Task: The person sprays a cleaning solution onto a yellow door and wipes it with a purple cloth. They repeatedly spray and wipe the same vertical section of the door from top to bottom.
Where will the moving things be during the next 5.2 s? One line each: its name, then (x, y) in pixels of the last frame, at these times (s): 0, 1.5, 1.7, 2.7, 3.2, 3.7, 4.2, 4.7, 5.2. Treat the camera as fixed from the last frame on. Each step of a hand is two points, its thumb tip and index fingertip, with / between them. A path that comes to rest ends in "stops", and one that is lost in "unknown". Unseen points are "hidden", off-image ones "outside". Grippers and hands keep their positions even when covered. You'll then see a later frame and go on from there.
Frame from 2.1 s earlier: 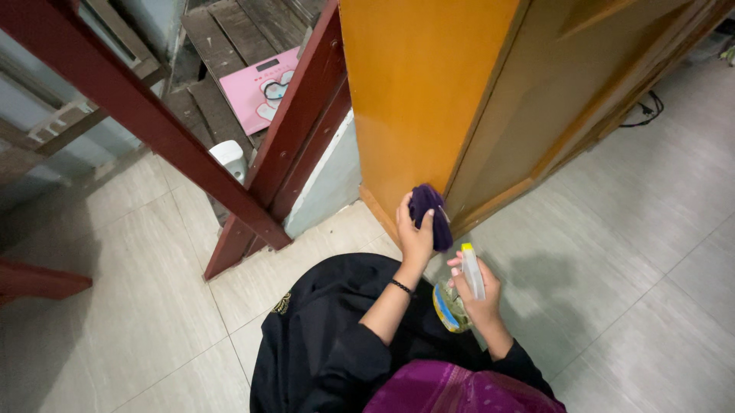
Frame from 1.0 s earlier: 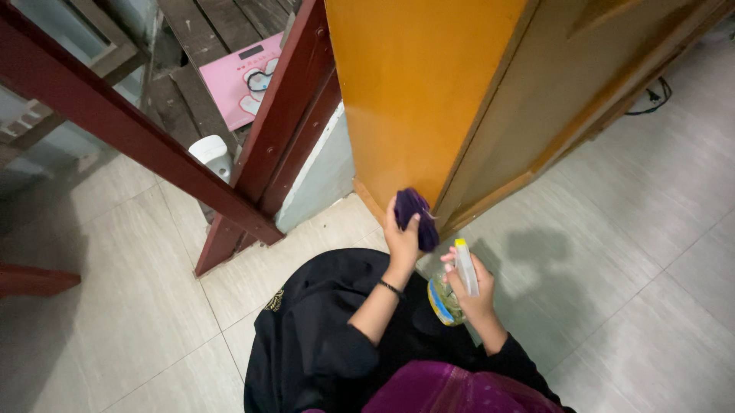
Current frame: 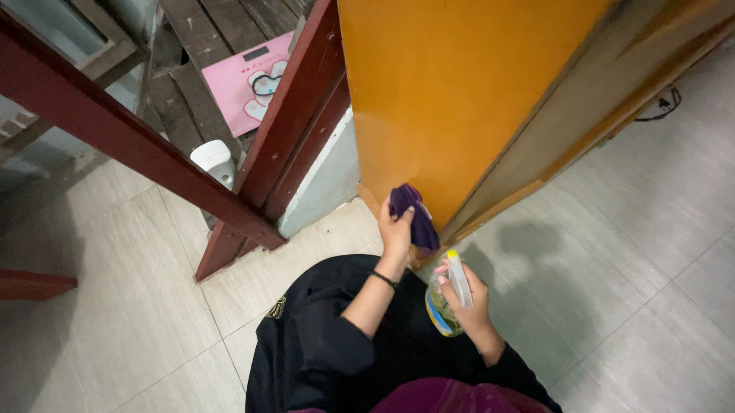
purple cloth: (415, 216) (386, 195) (396, 211) (380, 197) (367, 178) (385, 211) (380, 191) (407, 243) (400, 215)
spray bottle with yellow nozzle: (449, 297) (417, 256) (415, 256) (402, 240) (402, 241) (409, 249) (431, 269) (443, 297) (452, 314)
left hand: (411, 209)/(399, 194) (381, 185)/(375, 179) (391, 198)/(390, 194) (383, 193)/(370, 186) (372, 177)/(351, 173) (388, 207)/(370, 202) (384, 192)/(362, 183) (410, 240)/(392, 235) (405, 214)/(384, 206)
right hand: (443, 281)/(444, 261) (408, 244)/(410, 226) (408, 244)/(409, 227) (394, 229)/(393, 217) (394, 231)/(395, 215) (401, 237)/(402, 224) (425, 257)/(426, 240) (438, 282)/(442, 264) (449, 295)/(453, 277)

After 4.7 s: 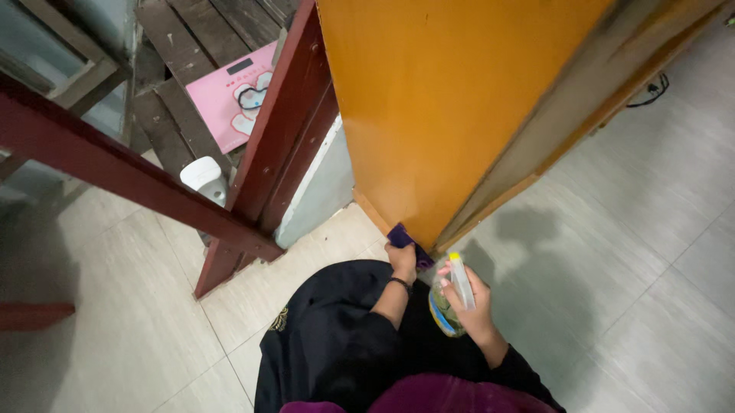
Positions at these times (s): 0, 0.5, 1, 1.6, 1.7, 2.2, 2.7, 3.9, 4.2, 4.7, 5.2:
purple cloth: (409, 244) (400, 217) (423, 261) (427, 255) (425, 259) (420, 238) (418, 242) (393, 228) (376, 206) (389, 224) (399, 229)
spray bottle with yellow nozzle: (451, 298) (462, 315) (468, 324) (479, 342) (487, 346) (492, 342) (483, 339) (433, 293) (419, 272) (411, 275) (449, 365)
left hand: (412, 241)/(393, 238) (405, 216)/(383, 209) (426, 256)/(409, 252) (429, 252)/(409, 247) (429, 256)/(410, 250) (424, 241)/(402, 231) (419, 240)/(403, 237) (394, 227)/(373, 217) (378, 206)/(359, 196) (390, 224)/(375, 220) (405, 236)/(374, 216)
right hand: (445, 283)/(447, 265) (457, 296)/(459, 278) (463, 306)/(465, 289) (473, 323)/(475, 308) (480, 327)/(484, 310) (485, 320)/(487, 305) (475, 319)/(479, 300) (425, 280)/(426, 269) (406, 261)/(408, 252) (400, 268)/(401, 257) (444, 346)/(445, 334)

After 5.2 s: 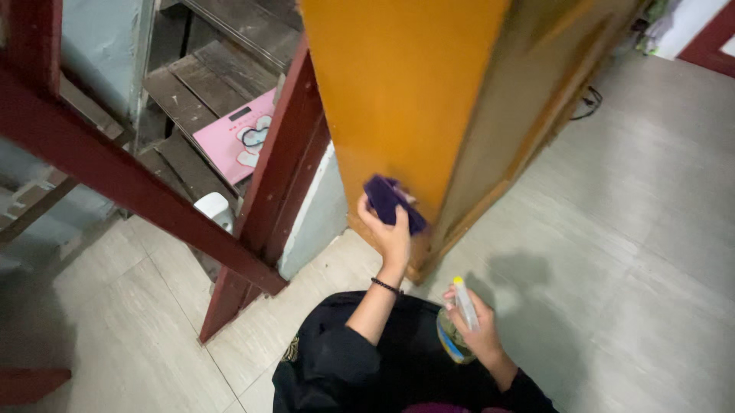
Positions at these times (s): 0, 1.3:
purple cloth: (394, 203) (556, 107)
spray bottle with yellow nozzle: (458, 324) (617, 219)
left hand: (400, 208)/(370, 194) (535, 143)/(563, 96)
right hand: (450, 307)/(450, 296) (615, 205)/(613, 183)

